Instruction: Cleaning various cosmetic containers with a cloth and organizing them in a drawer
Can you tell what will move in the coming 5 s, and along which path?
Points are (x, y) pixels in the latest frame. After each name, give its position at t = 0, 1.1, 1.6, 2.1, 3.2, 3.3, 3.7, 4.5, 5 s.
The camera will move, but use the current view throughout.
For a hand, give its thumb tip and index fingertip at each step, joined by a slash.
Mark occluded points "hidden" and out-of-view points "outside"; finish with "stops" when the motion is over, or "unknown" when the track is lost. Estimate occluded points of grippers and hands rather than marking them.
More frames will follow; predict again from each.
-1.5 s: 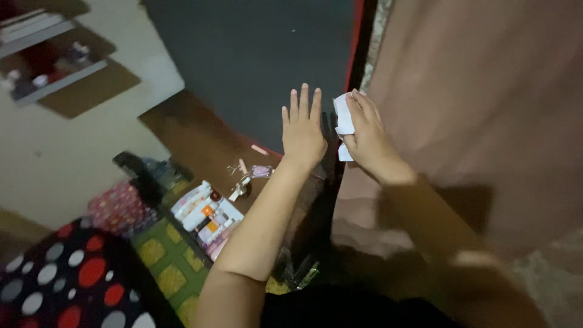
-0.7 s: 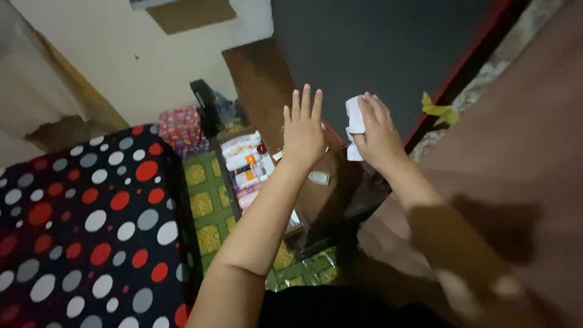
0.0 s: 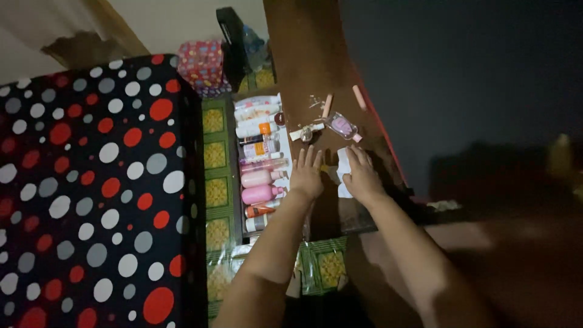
white cloth: (344, 169) (334, 158) (267, 131) (233, 120) (228, 111) (224, 107) (235, 104) (208, 109) (205, 131)
clear bottle with yellow cap: (332, 174) (315, 152) (273, 123) (250, 120) (236, 104) (238, 109) (238, 100) (216, 83) (207, 79)
left hand: (316, 174)/(318, 148) (303, 146)/(296, 152) (258, 133)/(271, 151) (222, 131)/(244, 151) (196, 126)/(225, 146) (205, 127)/(224, 140) (198, 121)/(221, 138) (191, 107)/(206, 99) (192, 103)/(202, 91)
right hand: (347, 174)/(349, 148) (330, 150)/(328, 142) (243, 129)/(264, 102) (234, 148)/(223, 116) (226, 104)/(227, 91) (219, 98)/(216, 84) (232, 86)/(236, 78) (201, 134)/(210, 83) (201, 132)/(202, 86)

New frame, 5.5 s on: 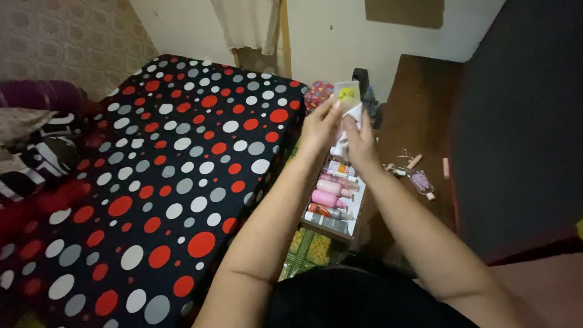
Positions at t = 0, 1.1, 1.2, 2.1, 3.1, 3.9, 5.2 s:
white cloth: (350, 122) (358, 131) (365, 127) (365, 90) (368, 92) (373, 97) (362, 112)
clear bottle with yellow cap: (345, 99) (336, 110) (345, 123) (363, 105) (365, 106) (366, 113) (356, 87)
left hand: (338, 103)/(341, 94) (335, 101)/(325, 85) (339, 101)/(337, 97) (353, 117)/(354, 110) (353, 115)/(359, 108) (360, 127)/(356, 114) (348, 102)/(346, 93)
right hand: (349, 117)/(353, 102) (354, 120)/(353, 115) (361, 114)/(358, 113) (374, 90)/(384, 72) (376, 91)/(385, 73) (375, 85)/(378, 89) (356, 110)/(365, 93)

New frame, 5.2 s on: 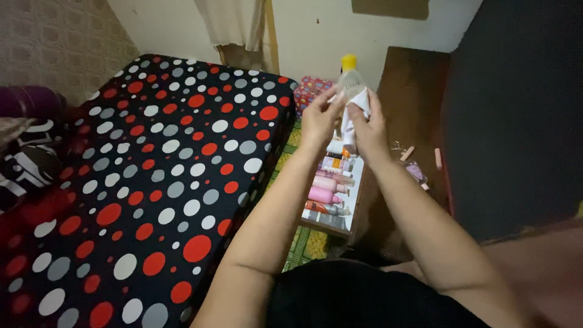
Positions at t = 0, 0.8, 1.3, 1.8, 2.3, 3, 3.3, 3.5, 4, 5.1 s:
white cloth: (358, 107) (365, 103) (376, 100) (371, 101) (389, 93) (376, 110) (377, 108) (377, 108) (397, 98) (389, 99)
clear bottle with yellow cap: (351, 82) (351, 118) (362, 116) (357, 112) (365, 111) (364, 120) (364, 124) (363, 119) (372, 115) (371, 125)
left hand: (343, 97)/(340, 87) (343, 113)/(341, 116) (353, 119)/(348, 120) (348, 121)/(346, 116) (347, 118)/(346, 114) (357, 124)/(355, 117) (369, 129)/(362, 111) (358, 122)/(356, 111) (355, 122)/(358, 115) (350, 119)/(362, 140)
right hand: (352, 105)/(360, 88) (361, 98)/(372, 88) (380, 98)/(381, 85) (376, 92)/(384, 94) (393, 86)/(403, 82) (377, 105)/(375, 94) (376, 95)/(379, 94) (377, 94)/(377, 90) (387, 91)/(393, 90) (383, 90)/(385, 95)

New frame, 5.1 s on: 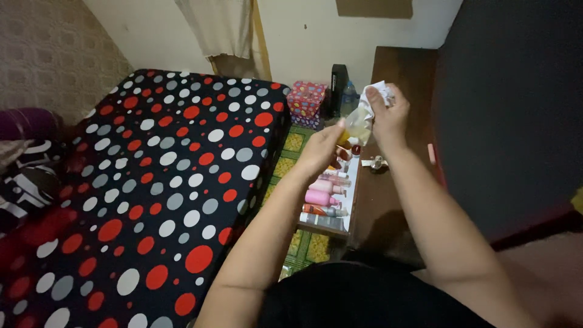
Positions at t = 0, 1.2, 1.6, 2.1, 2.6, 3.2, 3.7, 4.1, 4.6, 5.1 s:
white cloth: (375, 98) (344, 107) (346, 105) (357, 110) (349, 111) (342, 105) (336, 105) (336, 104) (339, 107) (343, 107)
clear bottle with yellow cap: (359, 124) (335, 125) (335, 124) (344, 132) (337, 130) (335, 127) (323, 129) (330, 128) (331, 131) (331, 135)
left hand: (338, 119)/(352, 139) (323, 121)/(329, 137) (322, 120)/(330, 136) (332, 134)/(341, 144) (327, 130)/(332, 120) (329, 132)/(327, 118) (314, 130)/(312, 114) (320, 131)/(320, 115) (321, 127)/(332, 126) (319, 134)/(331, 140)
right hand: (369, 90)/(371, 94) (342, 109)/(345, 90) (338, 110)/(354, 89) (353, 104)/(359, 101) (342, 112)/(347, 98) (338, 105)/(341, 90) (330, 133)/(325, 111) (338, 100)/(336, 97) (337, 110)/(345, 95) (342, 101)/(344, 98)

